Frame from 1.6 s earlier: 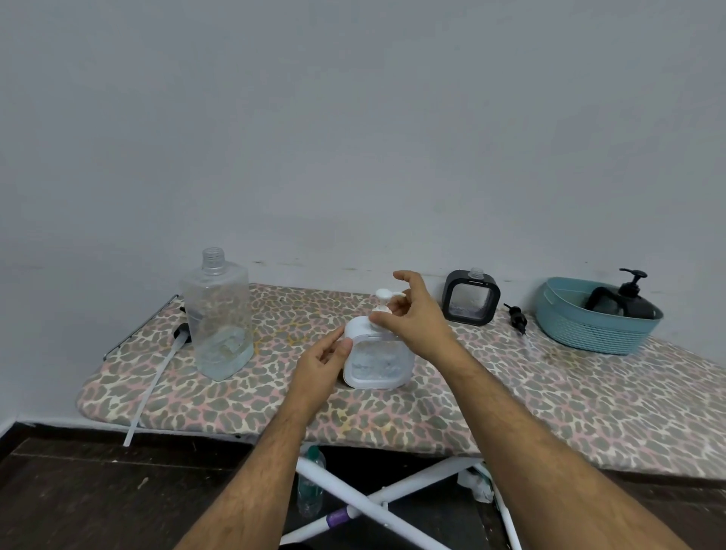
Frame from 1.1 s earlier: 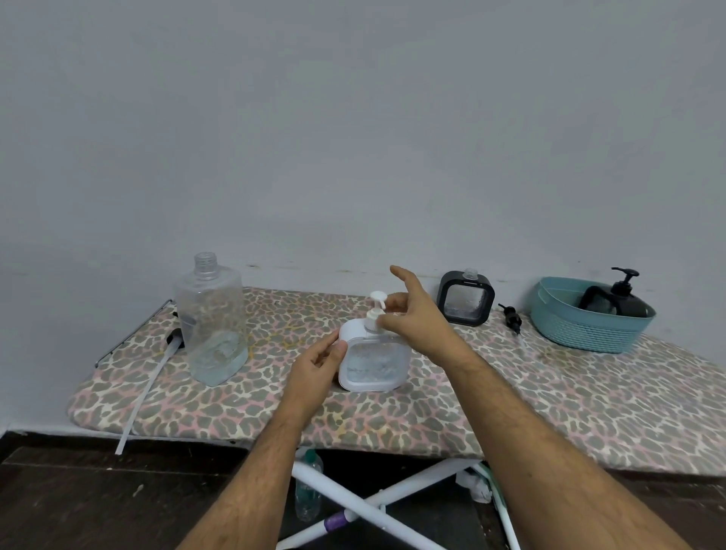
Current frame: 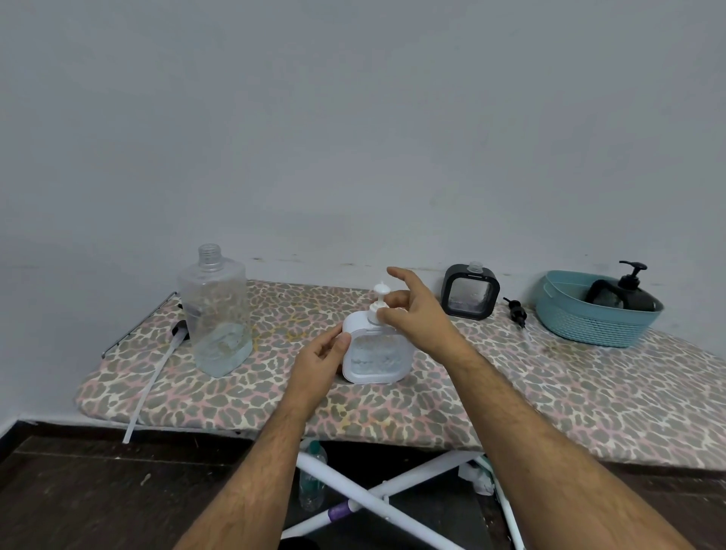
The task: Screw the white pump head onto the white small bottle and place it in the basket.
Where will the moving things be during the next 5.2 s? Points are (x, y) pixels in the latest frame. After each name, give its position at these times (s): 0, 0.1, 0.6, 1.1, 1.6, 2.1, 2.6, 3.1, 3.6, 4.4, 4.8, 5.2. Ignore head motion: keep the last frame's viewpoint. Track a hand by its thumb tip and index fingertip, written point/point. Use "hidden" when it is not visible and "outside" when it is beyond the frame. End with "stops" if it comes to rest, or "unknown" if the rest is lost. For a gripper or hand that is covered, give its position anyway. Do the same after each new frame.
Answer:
small white bottle: (378, 350) (378, 351) (379, 351) (379, 352) (377, 354) (379, 353) (375, 356) (379, 353) (381, 353) (525, 293) (587, 265) (606, 268)
white pump head: (380, 299) (382, 300) (382, 300) (382, 301) (381, 300) (384, 303) (383, 302) (382, 303) (385, 305) (528, 239) (597, 217) (619, 228)
left hand: (350, 332)/(346, 323) (351, 332)/(347, 323) (352, 332)/(345, 323) (352, 332)/(347, 325) (351, 338)/(347, 330) (350, 341)/(349, 331) (354, 341)/(349, 332) (354, 338)/(346, 327) (350, 349)/(346, 326) (487, 270)/(489, 268) (562, 240)/(553, 239) (589, 244)/(579, 242)
right hand: (378, 312)/(386, 269) (373, 313)/(388, 269) (373, 315)/(390, 262) (373, 318)/(385, 260) (369, 315)/(384, 283) (370, 320)/(381, 275) (369, 314)/(386, 279) (389, 338)/(401, 292) (412, 365)/(404, 321) (534, 304)/(554, 280) (590, 276)/(606, 254) (604, 277)/(619, 262)

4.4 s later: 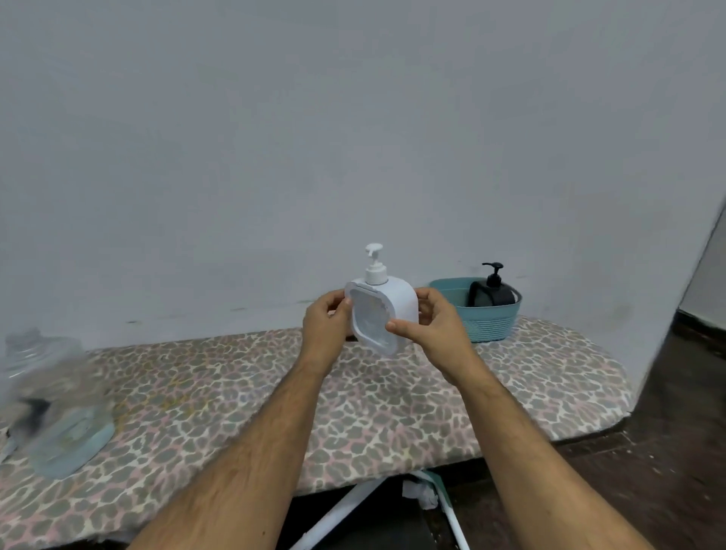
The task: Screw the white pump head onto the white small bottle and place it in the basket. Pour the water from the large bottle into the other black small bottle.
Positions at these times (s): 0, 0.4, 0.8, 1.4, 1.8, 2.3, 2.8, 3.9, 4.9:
small white bottle: (382, 314) (440, 276) (466, 273) (466, 291) stops
white pump head: (375, 263) (440, 232) (469, 236) (467, 260) (466, 268) (468, 275) stops
left hand: (348, 297)/(353, 295) (418, 256)/(414, 256) (450, 254)/(445, 252) (452, 285)/(449, 276) (450, 293)/(448, 287) (447, 296)/(448, 290) (449, 297)/(450, 293) (456, 288)/(445, 283) (323, 365)/(312, 344)
right hand: (385, 325)/(402, 297) (441, 286)/(451, 264) (464, 282)/(475, 266) (463, 297)/(476, 278) (461, 304)/(478, 290) (473, 304)/(479, 298) (487, 301)/(486, 298) (484, 289)/(480, 287) (364, 355)/(371, 337)

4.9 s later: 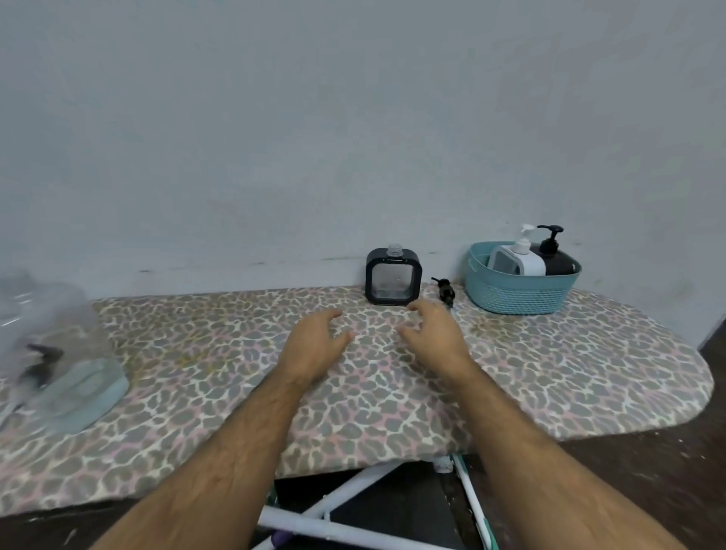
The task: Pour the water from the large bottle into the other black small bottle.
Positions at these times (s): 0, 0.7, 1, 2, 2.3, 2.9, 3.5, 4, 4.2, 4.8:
small black bottle: (392, 277) (394, 278) (370, 298) (289, 363) (279, 362) (276, 362) (284, 361) (301, 359) (308, 359) (308, 354)
large clear bottle: (57, 357) (57, 357) (57, 357) (57, 357) (57, 357) (57, 357) (89, 330) (177, 332) (201, 338) (212, 332)
left hand: (354, 330)/(341, 306) (377, 285)/(371, 261) (345, 299)/(341, 274) (249, 371)/(242, 337) (216, 366)/(210, 339) (58, 364)/outside (114, 367)/(57, 342) (174, 356)/(145, 327) (193, 359)/(172, 325) (197, 371)/(186, 317)
right hand: (399, 323)/(408, 302) (406, 283)/(417, 258) (385, 301)/(394, 272) (300, 366)/(317, 338) (283, 368)/(309, 343) (275, 373)/(303, 342) (277, 379)/(311, 339) (294, 374)/(322, 344) (300, 380)/(331, 352) (302, 373)/(347, 328)

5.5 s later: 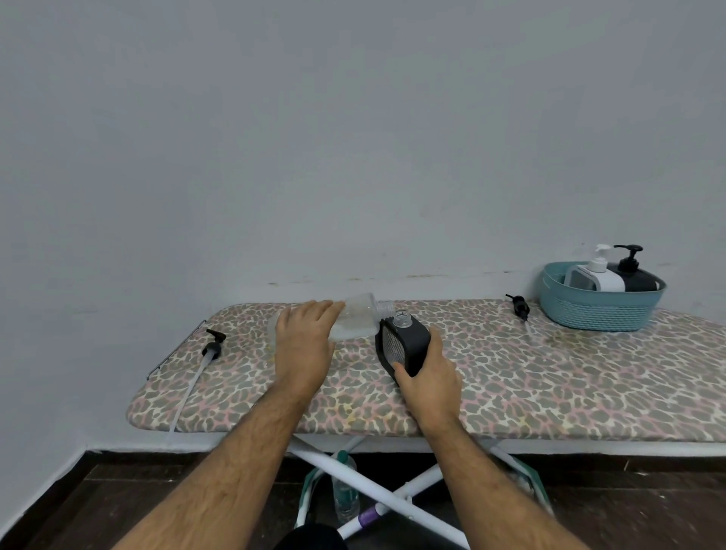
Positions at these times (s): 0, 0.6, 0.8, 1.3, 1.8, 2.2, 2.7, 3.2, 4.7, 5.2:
large clear bottle: (335, 321) (337, 316) (337, 316) (338, 313) (338, 310) (337, 308) (336, 307) (336, 305) stops
left hand: (331, 348)/(337, 304) (330, 346)/(339, 302) (329, 346)/(339, 301) (320, 343)/(341, 299) (317, 338)/(342, 297) (313, 334)/(342, 295) (313, 331)/(342, 294) (312, 328)/(343, 293) (311, 323)/(343, 291) (312, 319)/(345, 289)

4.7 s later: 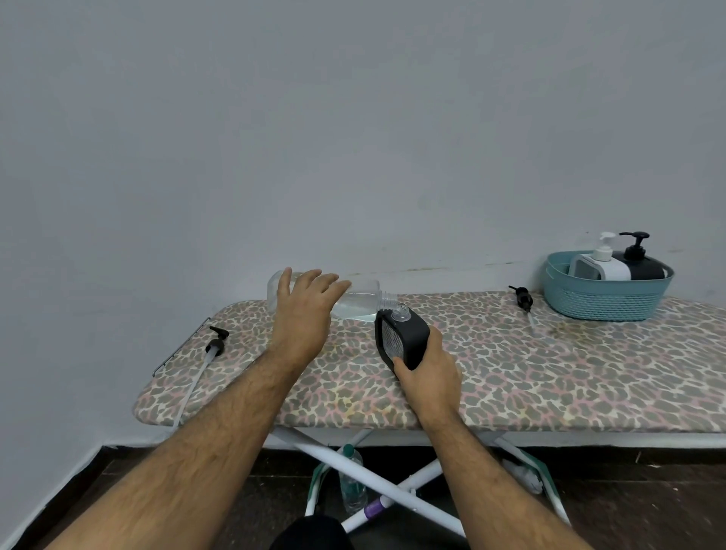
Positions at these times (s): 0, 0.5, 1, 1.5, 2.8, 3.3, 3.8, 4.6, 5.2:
large clear bottle: (332, 297) (331, 296) (331, 295) (331, 293) (332, 299) (324, 309) (263, 323) stops
left hand: (309, 318)/(340, 285) (310, 315)/(342, 284) (310, 316)/(341, 284) (311, 313)/(343, 282) (309, 319)/(340, 285) (323, 327)/(313, 295) (275, 330)/(241, 309) (331, 339)/(326, 328) (401, 353)/(377, 318)
right hand: (396, 355)/(425, 328) (398, 356)/(427, 329) (398, 355)/(426, 330) (395, 354)/(427, 329) (395, 354)/(424, 330) (396, 354)/(423, 333) (397, 355)/(426, 328) (396, 355)/(424, 332) (409, 362)/(421, 310)

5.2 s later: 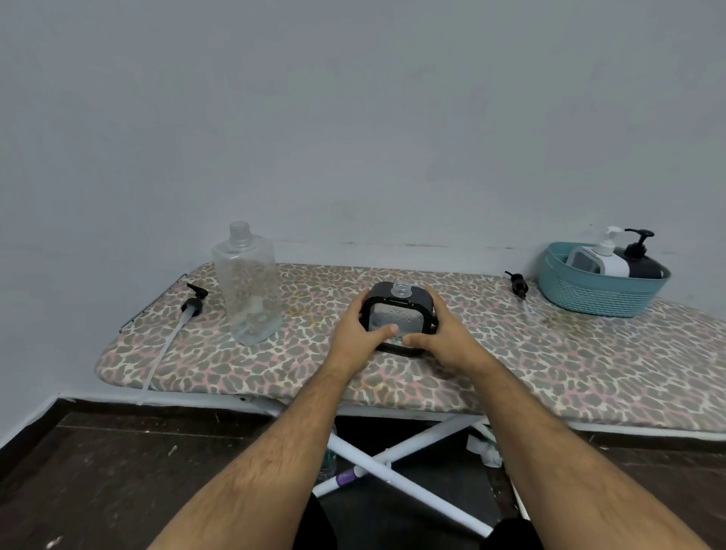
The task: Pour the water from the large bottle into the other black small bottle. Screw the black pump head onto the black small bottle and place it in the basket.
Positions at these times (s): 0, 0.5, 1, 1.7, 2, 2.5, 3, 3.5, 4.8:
small black bottle: (398, 319) (413, 314) (437, 307) (436, 307) (434, 308) (389, 330) stops
black pump head with short tube: (518, 286) (518, 286) (515, 284) (510, 281) (500, 302) (455, 270) (412, 222) (394, 263) (388, 289)
left hand: (398, 330)/(374, 291) (416, 322)/(391, 293) (441, 314)/(419, 286) (440, 314)/(418, 287) (438, 316)/(417, 287) (387, 341)/(373, 303) (374, 350)/(362, 299) (375, 336)/(354, 299) (364, 325)/(356, 301)
right hand: (404, 341)/(420, 287) (432, 330)/(425, 286) (512, 279)/(506, 269) (518, 285)/(511, 287) (499, 296)/(495, 297) (453, 265)/(462, 262) (411, 224)/(420, 223) (393, 268)/(398, 267) (387, 291)/(405, 271)

